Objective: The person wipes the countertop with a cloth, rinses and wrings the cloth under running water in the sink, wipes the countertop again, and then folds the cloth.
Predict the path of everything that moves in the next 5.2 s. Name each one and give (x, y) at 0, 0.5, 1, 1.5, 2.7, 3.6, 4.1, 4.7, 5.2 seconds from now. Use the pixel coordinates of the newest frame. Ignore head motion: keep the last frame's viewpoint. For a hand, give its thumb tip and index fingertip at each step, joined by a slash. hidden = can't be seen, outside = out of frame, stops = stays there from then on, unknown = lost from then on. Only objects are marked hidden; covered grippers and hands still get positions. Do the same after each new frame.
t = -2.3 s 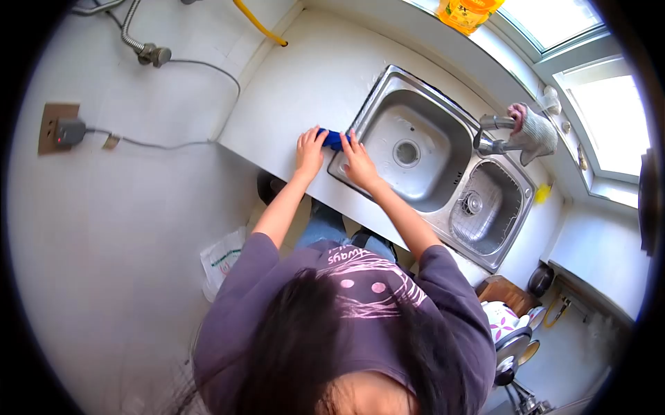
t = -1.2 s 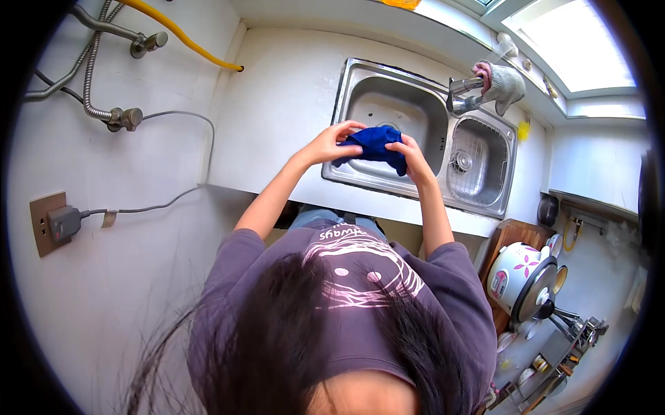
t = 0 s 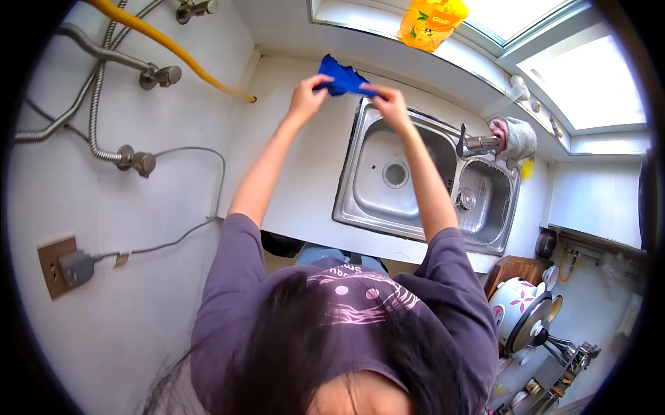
blue cloth: (343, 79) (339, 111) (348, 77) (332, 123) (325, 214) (441, 237) (460, 177) (448, 223) (384, 217)
left hand: (325, 89)/(331, 80) (319, 109)/(317, 99) (348, 92)/(349, 77) (330, 145)/(331, 128) (332, 245)/(324, 219) (433, 245)/(447, 242) (455, 177)/(466, 167) (441, 233)/(450, 225) (369, 227)/(380, 220)
right hand: (371, 98)/(362, 88) (359, 116)/(363, 104) (347, 95)/(345, 81) (329, 147)/(328, 130) (328, 241)/(323, 227) (444, 251)/(442, 247) (464, 182)/(464, 170) (446, 240)/(450, 226) (380, 234)/(383, 217)

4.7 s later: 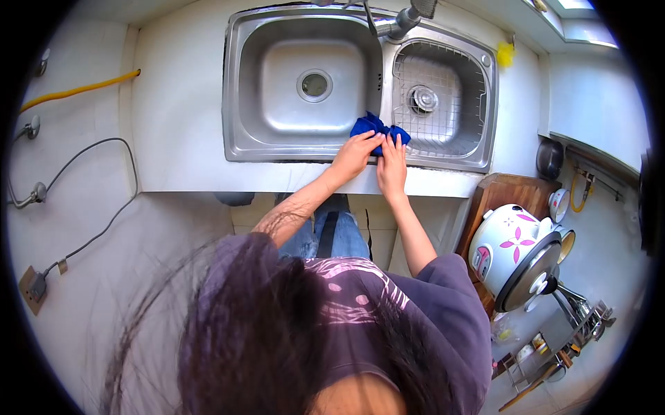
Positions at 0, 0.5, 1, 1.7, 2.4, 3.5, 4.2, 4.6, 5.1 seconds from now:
blue cloth: (379, 133) (277, 143) (226, 89) (273, 12) (233, 15) outside outside outside (216, 14)
left hand: (370, 149)/(383, 136) (262, 160)/(274, 148) (225, 116)/(229, 99) (276, 37)/(275, 18) (226, 3)/outside outside outside outside (204, 19)/(212, 6)
right hand: (383, 157)/(384, 136) (277, 166)/(274, 143) (234, 108)/(234, 88) (287, 24)/(274, 12) (237, 4)/outside outside outside outside (217, 19)/(214, 5)

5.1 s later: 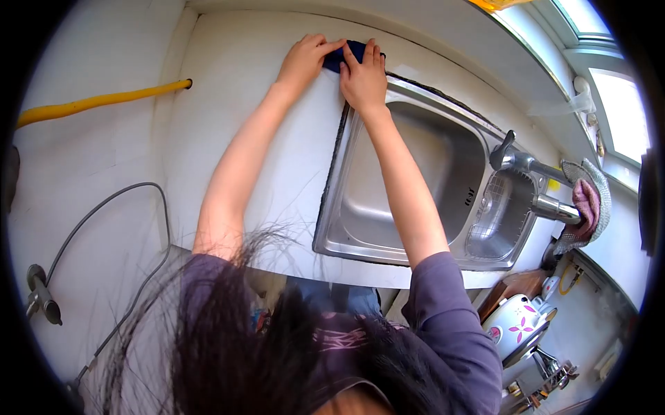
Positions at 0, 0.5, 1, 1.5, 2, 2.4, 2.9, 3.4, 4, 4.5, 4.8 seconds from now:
blue cloth: (344, 56) (317, 126) (296, 211) (296, 189) (302, 235) (255, 271) (371, 227) (460, 202) (480, 192) (473, 179) (471, 195)
metal faucet lever: (503, 148) (503, 148) (503, 148) (503, 148) (503, 148) (503, 148) (503, 148) (511, 160) (520, 172) (553, 235) (553, 235)
left hand: (323, 54)/(343, 41) (292, 139)/(303, 118) (279, 225)/(284, 206) (280, 211)/(280, 204) (298, 250)/(290, 238) (258, 274)/(247, 264) (377, 206)/(383, 201) (475, 182)/(466, 187) (487, 163)/(486, 179) (483, 172)/(482, 183) (487, 189)/(468, 210)
right hand: (343, 64)/(345, 41) (302, 146)/(309, 115) (303, 213)/(290, 198) (303, 201)/(293, 187) (306, 251)/(302, 241) (263, 273)/(264, 273) (404, 218)/(406, 211) (501, 152)/(506, 141) (494, 151)/(498, 141) (476, 193)/(484, 175) (477, 173)/(469, 174)

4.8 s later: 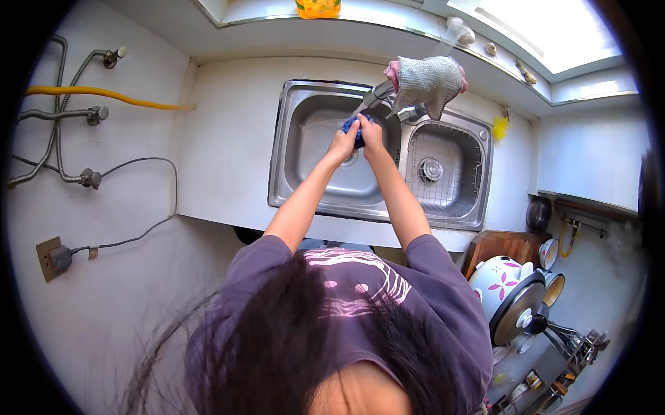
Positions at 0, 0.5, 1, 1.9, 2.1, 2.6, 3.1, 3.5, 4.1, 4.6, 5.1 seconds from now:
blue cloth: (356, 131) (355, 131) (348, 141) (353, 144) (350, 156) (348, 134) (344, 136) (344, 129) (343, 133) (354, 144) (336, 140)
left hand: (357, 118)/(356, 141) (335, 129)/(346, 143) (339, 125)/(346, 127) (346, 140)/(349, 125) (347, 137)/(353, 126) (341, 130)/(342, 129) (334, 126)/(336, 122) (347, 125)/(333, 122) (350, 123)/(359, 128) (354, 135)/(356, 139) (348, 141)/(349, 145)
right hand: (357, 115)/(356, 120) (353, 123)/(357, 123) (356, 143)/(358, 144) (349, 141)/(353, 134) (339, 146)/(341, 141) (351, 128)/(352, 121) (358, 132)/(358, 128) (352, 135)/(353, 124) (348, 144)/(353, 138) (373, 131)/(373, 124) (395, 120)/(390, 109)

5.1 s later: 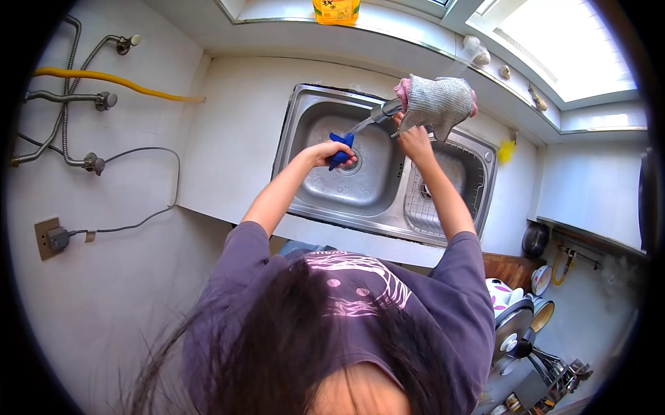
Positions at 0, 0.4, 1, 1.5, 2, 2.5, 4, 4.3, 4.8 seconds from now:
blue cloth: (341, 149) (341, 155) (357, 166) (358, 184) (346, 176) (360, 173) (341, 209) (345, 257) (350, 327)
left hand: (353, 153)/(353, 156) (353, 165)/(350, 164) (354, 161)/(371, 136) (353, 170)/(355, 164) (350, 188)/(345, 185) (359, 149)/(365, 143) (332, 217)/(329, 200) (334, 246)/(342, 239) (342, 335)/(362, 325)
right hand: (402, 134)/(398, 123) (364, 151)/(349, 136) (355, 165)/(357, 161) (341, 178)/(347, 177) (352, 175)/(351, 164) (345, 162)/(345, 162) (359, 217)/(361, 208) (355, 276)/(363, 268) (355, 333)/(359, 329)

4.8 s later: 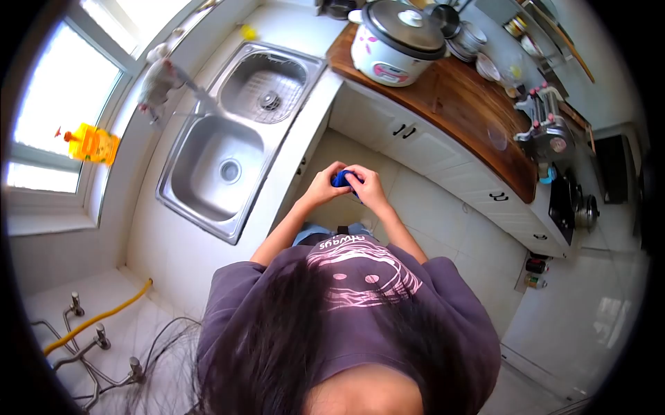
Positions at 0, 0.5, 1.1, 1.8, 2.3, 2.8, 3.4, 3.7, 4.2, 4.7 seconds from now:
blue cloth: (343, 179) (430, 193) (428, 131) (303, 41) (307, 40) (296, 31) (305, 45) (292, 35) (285, 39) (278, 24)
left hand: (351, 190)/(345, 167) (427, 188)/(429, 186) (412, 115)/(411, 120) (289, 33)/(289, 36) (302, 44)/(301, 37) (282, 31)/(279, 24) (299, 54)/(298, 44) (285, 41)/(282, 35) (284, 43)/(283, 38) (277, 26)/(278, 25)
right hand: (348, 175)/(347, 170) (444, 196)/(442, 191) (443, 129)/(439, 129) (322, 39)/(322, 40) (300, 46)/(302, 36) (283, 31)/(282, 24) (299, 53)/(299, 43) (285, 39)/(283, 34) (288, 43)/(285, 38) (281, 28)/(279, 23)

